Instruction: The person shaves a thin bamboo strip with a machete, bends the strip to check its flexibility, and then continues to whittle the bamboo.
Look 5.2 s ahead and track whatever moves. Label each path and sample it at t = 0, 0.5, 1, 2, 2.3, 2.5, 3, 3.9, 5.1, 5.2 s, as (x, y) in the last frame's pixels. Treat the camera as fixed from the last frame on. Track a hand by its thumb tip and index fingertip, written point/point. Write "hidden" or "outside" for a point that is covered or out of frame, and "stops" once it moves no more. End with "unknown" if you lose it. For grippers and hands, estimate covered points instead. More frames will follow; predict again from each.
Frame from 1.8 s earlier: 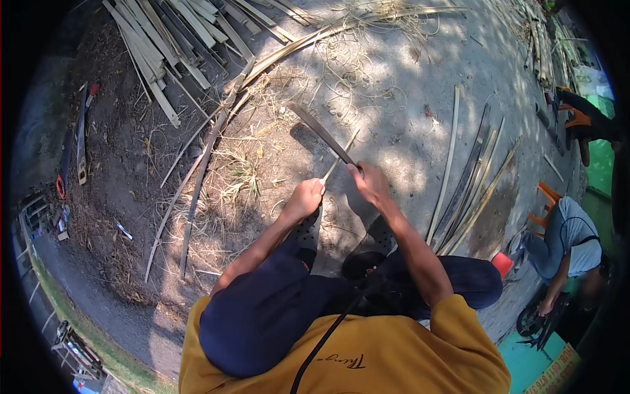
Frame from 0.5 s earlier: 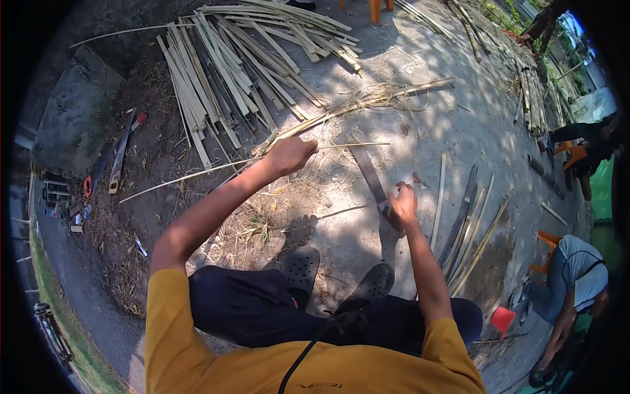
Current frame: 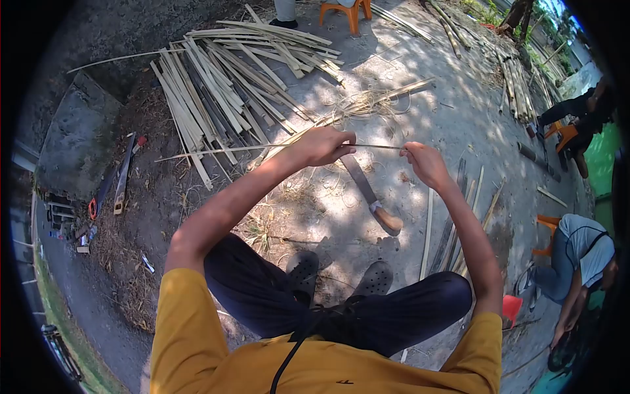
thin shaved bamboo strip: (279, 146) (341, 136) (334, 157) (341, 144) (342, 141) (346, 134) (347, 124) (348, 120) (351, 133) (351, 131)
left hand: (355, 150)/(351, 142) (244, 127)/(236, 96) (226, 143)/(217, 136) (222, 129)/(214, 127) (227, 131)/(218, 127) (229, 130)/(217, 123) (231, 129)/(217, 126) (235, 128)/(219, 128) (237, 138)/(226, 131) (239, 136)/(227, 128)
right hand: (405, 152)/(404, 148) (445, 181)/(439, 178) (445, 190)/(440, 187) (455, 179)/(460, 176) (460, 179)/(465, 178) (460, 181)/(464, 183) (456, 179)/(461, 180) (456, 175)/(461, 178) (459, 185)/(465, 189) (459, 185)/(464, 189)

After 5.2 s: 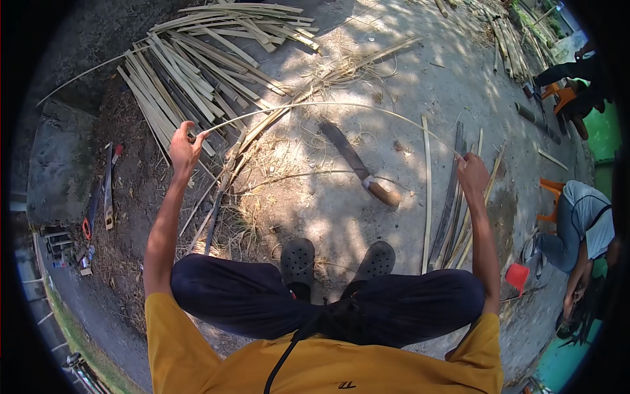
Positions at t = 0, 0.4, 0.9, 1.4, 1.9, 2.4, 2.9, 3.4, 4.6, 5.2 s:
machete with wooden handle: (359, 167) (359, 167) (359, 167) (359, 167) (359, 167) (359, 167) (359, 167) (359, 167) (343, 164) (321, 179)
thin shaved bamboo strip: (330, 103) (331, 98) (331, 103) (331, 104) (368, 152) (359, 105) (335, 115) (343, 148) (290, 171) (312, 173)
left hand: (206, 128)/(193, 122) (207, 127)/(192, 120) (207, 129)/(193, 122) (210, 131)/(197, 123) (215, 159)/(202, 149) (397, 188)/(393, 191) (382, 150)/(376, 148) (350, 173)/(356, 179) (284, 206)/(289, 207) (305, 201)/(313, 208)
right hand: (460, 154)/(466, 158) (459, 152)/(465, 159) (460, 152)/(467, 158) (459, 154)/(467, 158) (497, 151)/(500, 156) (513, 118)/(514, 126) (401, 215)/(397, 221) (357, 232)/(353, 240) (366, 185)/(374, 164) (345, 194)/(353, 187)

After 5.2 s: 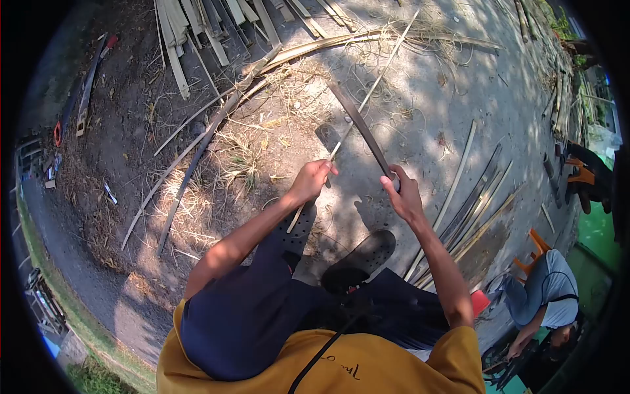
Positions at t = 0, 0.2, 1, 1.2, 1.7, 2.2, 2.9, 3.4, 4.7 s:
machete with wooden handle: (378, 156) (344, 164) (346, 152) (334, 159) (344, 145) (356, 133) (318, 156) (422, 129) (318, 164)
thin shaved bamboo strip: (348, 130) (345, 144) (334, 153) (337, 149) (332, 148) (340, 138) (333, 149) (311, 131) (333, 149)
left hand: (329, 161)/(334, 172) (329, 165)/(330, 179) (319, 169)/(316, 181) (320, 166)/(318, 178) (309, 173)/(306, 184) (306, 174)/(303, 187) (309, 171)/(305, 181) (264, 172)/(270, 175) (314, 165)/(312, 170)
right hand: (383, 174)/(390, 166) (350, 184)/(359, 175) (352, 167)/(363, 172) (344, 173)/(357, 174) (349, 161)/(362, 167) (361, 153)/(374, 161) (342, 173)/(357, 175) (428, 139)/(419, 154) (330, 177)/(347, 186)

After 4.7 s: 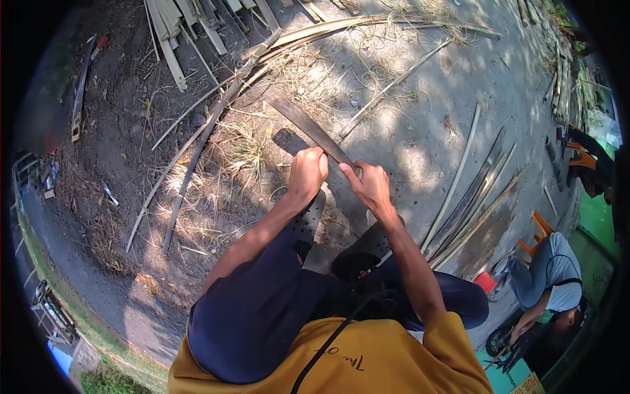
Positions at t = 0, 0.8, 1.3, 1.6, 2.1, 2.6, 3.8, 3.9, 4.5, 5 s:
machete with wooden handle: (334, 151) (330, 146) (323, 144) (323, 137) (328, 137) (343, 124) (341, 130) (347, 120) (355, 116) (353, 121)
thin shaved bamboo strip: (342, 134) (339, 129) (334, 134) (336, 129) (335, 128) (328, 140) (325, 137) stops
left hand: (322, 151)/(320, 156) (320, 148)/(318, 153) (320, 146)/(318, 150) (319, 144)/(319, 148) (320, 144)/(322, 148) (315, 152)/(317, 157) (309, 153)/(312, 160) (306, 159)/(306, 167) (298, 167)/(299, 172) (294, 164)/(295, 169)
right hand: (340, 163)/(356, 171) (337, 157)/(353, 165) (331, 159)/(345, 169) (329, 155)/(344, 165) (333, 150)/(348, 162) (341, 137)/(353, 148) (353, 137)/(360, 147) (355, 134)/(361, 143) (361, 131)/(370, 137) (356, 136)/(366, 143)

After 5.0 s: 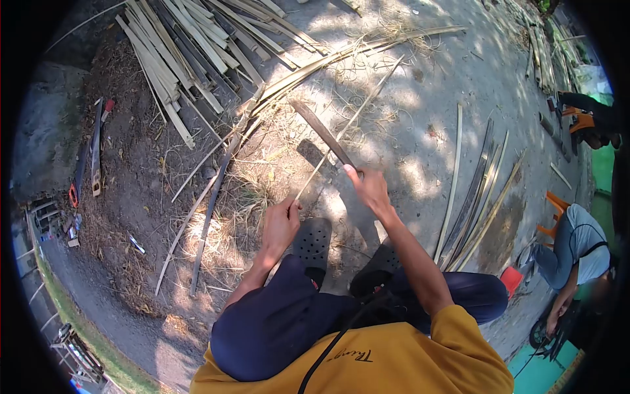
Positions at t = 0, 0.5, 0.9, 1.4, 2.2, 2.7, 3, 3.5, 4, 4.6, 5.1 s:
machete with wooden handle: (340, 153) (335, 155) (370, 129) (357, 150) (347, 171) (359, 163) (350, 166) (350, 175) (335, 175) (332, 177) (336, 168)
thin shaved bamboo strip: (317, 169) (313, 179) (313, 183) (314, 169) (322, 168) stops
left hand: (293, 200)/(296, 204) (293, 204)/(296, 207) (271, 235)/(273, 237) (287, 203)/(282, 206) (318, 174)/(323, 177) (314, 175)/(318, 178) (317, 176)/(318, 179) (318, 174)/(323, 179) (322, 179)/(325, 190) stops
right hand: (343, 166)/(356, 170) (342, 168)/(353, 173) (374, 140)/(380, 148) (363, 162)/(362, 181) (352, 184)/(359, 178) (363, 179)/(365, 175) (358, 184)/(359, 172) (355, 187)/(360, 171) (342, 187)/(348, 177) (340, 189)/(346, 179) (343, 180)/(350, 174)

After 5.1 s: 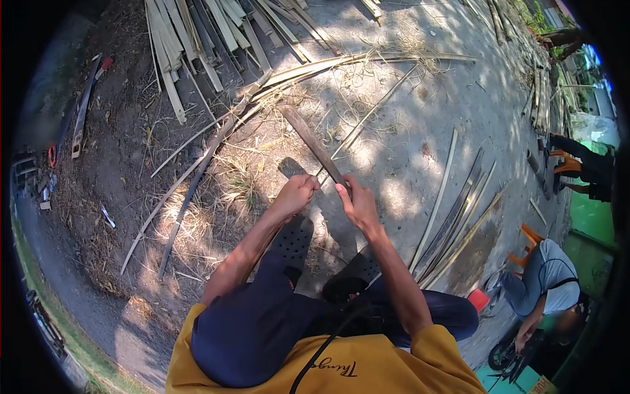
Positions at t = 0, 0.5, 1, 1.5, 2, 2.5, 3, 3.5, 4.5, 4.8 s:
machete with wooden handle: (332, 169) (332, 172) (348, 157) (327, 177) (364, 135) (320, 180) (318, 177) (334, 157) (352, 145) (346, 161)
left hand: (316, 177)/(316, 188) (314, 181)/(314, 193) (311, 188)/(310, 200) (307, 184)/(305, 194) (296, 188)/(298, 198) (306, 171)/(308, 179) (303, 176)/(303, 186) (298, 182)/(297, 195) (294, 196)/(292, 211) (298, 197)/(287, 200)
right hand: (337, 183)/(343, 177) (339, 185)/(344, 179) (351, 171)/(353, 171) (336, 186)/(340, 183) (367, 147)/(369, 146) (329, 194)/(337, 180) (325, 191)/(335, 187) (340, 168)/(345, 166) (357, 155)/(362, 156) (351, 172)/(358, 170)

